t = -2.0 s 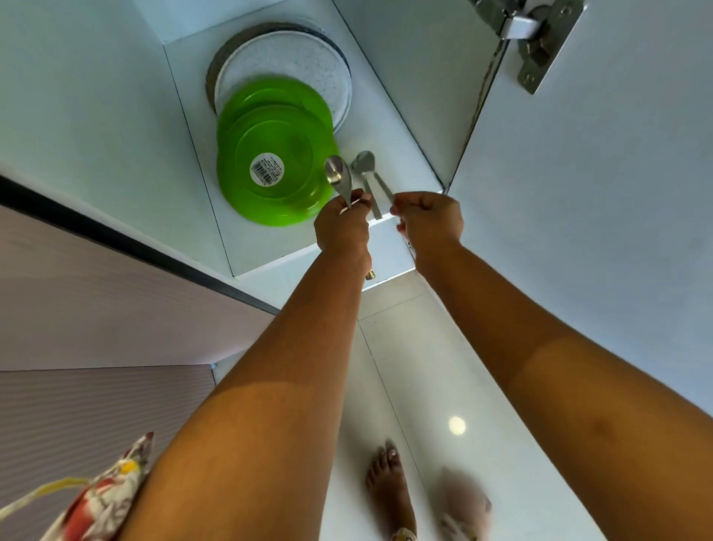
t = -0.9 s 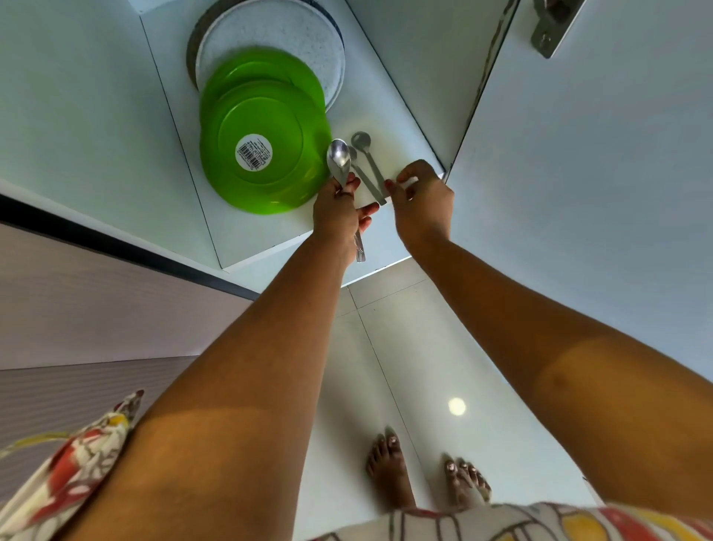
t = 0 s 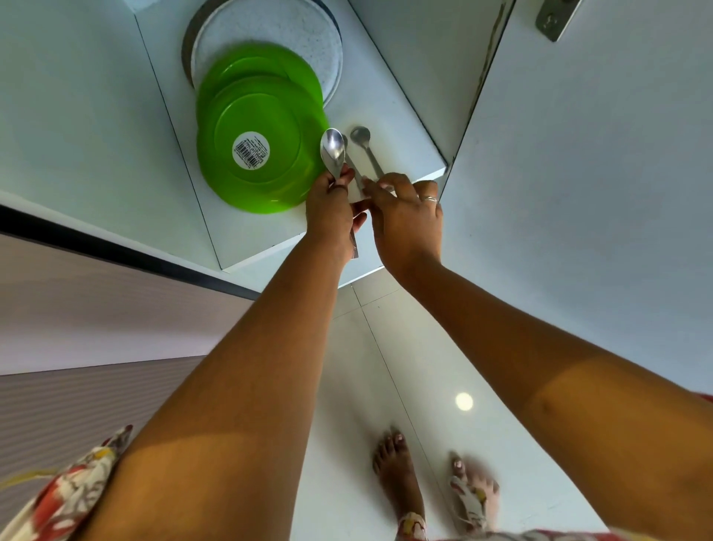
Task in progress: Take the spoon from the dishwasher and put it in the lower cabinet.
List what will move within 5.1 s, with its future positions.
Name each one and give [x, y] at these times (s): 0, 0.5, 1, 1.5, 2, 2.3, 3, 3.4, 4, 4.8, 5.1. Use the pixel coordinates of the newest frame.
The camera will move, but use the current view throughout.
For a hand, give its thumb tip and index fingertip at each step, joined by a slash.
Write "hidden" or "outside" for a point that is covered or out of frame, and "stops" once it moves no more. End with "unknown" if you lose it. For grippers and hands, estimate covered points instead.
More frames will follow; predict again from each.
large steel spoon: [343, 189] [363, 135] [390, 121] [384, 124] [399, 123] [406, 119] [409, 125] stops
left hand: [350, 174]/[352, 167] [370, 133]/[378, 124] [366, 187]/[343, 150] [359, 180]/[342, 141] [361, 181]/[339, 143] [363, 182]/[341, 143] [366, 178]/[351, 133] [366, 177]/[352, 133] [378, 200]/[358, 147] [531, 462]/[486, 413] outside
right hand: [374, 199]/[365, 176] [385, 185]/[379, 188] [403, 151]/[401, 136] [401, 151]/[399, 146] [416, 150]/[418, 144] [414, 145]/[413, 138] [373, 184]/[386, 146] [374, 179]/[389, 140] [394, 238]/[404, 192] [668, 446]/[632, 427] outside

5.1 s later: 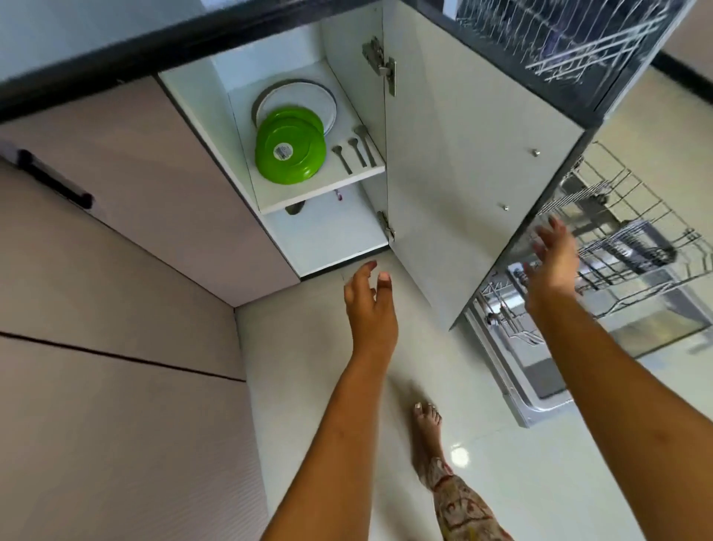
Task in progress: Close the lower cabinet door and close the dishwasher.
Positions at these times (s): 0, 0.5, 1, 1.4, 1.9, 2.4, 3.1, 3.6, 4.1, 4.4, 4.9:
pinkish cabinet door with black handle: [468, 173] [387, 161] [336, 166] [323, 161] [332, 164] [341, 164] [332, 235] stops
wire dishwasher rack with cutlery basket: [590, 245] [590, 245] [590, 245] [590, 245] [590, 245] [590, 245] [590, 245] [604, 198] [566, 181] [530, 157] [474, 126]
left hand: [383, 271]/[380, 259] [412, 232]/[374, 209] [294, 200]/[244, 192] [250, 160]/[213, 181] [231, 133]/[201, 134] [238, 145]/[218, 137] [498, 257]/[490, 256] [575, 281]/[564, 293] [569, 264]/[554, 282] [537, 256]/[531, 236] [457, 227]/[470, 208]
right hand: [551, 231]/[541, 218] [416, 236]/[413, 219] [291, 241]/[295, 202] [240, 226]/[254, 176] unknown

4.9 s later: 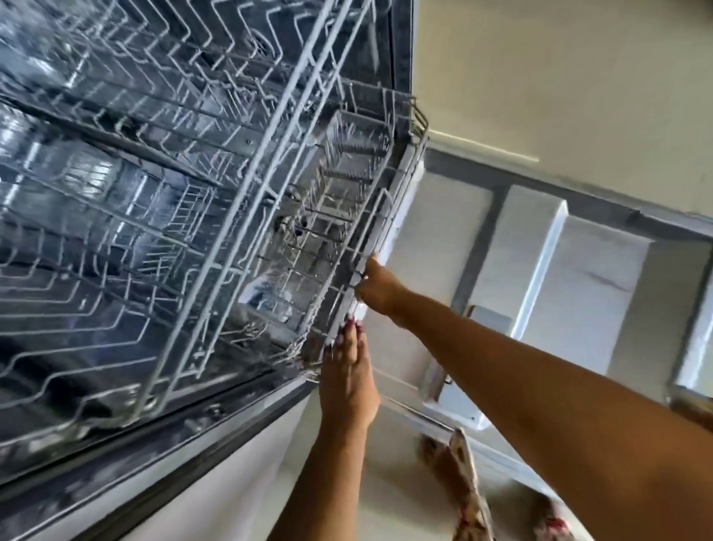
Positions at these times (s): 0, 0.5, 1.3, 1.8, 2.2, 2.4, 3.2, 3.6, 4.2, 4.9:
wire dishwasher rack with cutlery basket: [256, 229] [218, 221] [303, 225] [303, 225] [303, 225] [303, 225] [303, 225] [303, 225] hidden hidden
steel dishwasher door: [518, 301] [518, 301] [491, 307] [481, 298] [492, 298] [515, 310] [641, 297] [615, 184] [427, 104] [369, 95]
left hand: [367, 401]/[357, 344] [351, 348]/[327, 299] [547, 445]/[505, 400] [624, 484]/[587, 438] [680, 510]/[626, 450] outside/[698, 478] outside unknown
right hand: [357, 291]/[364, 264] [345, 284]/[354, 235] [655, 386]/[700, 357] [690, 403]/[669, 433] [711, 406]/[662, 424] outside/[702, 428] outside unknown

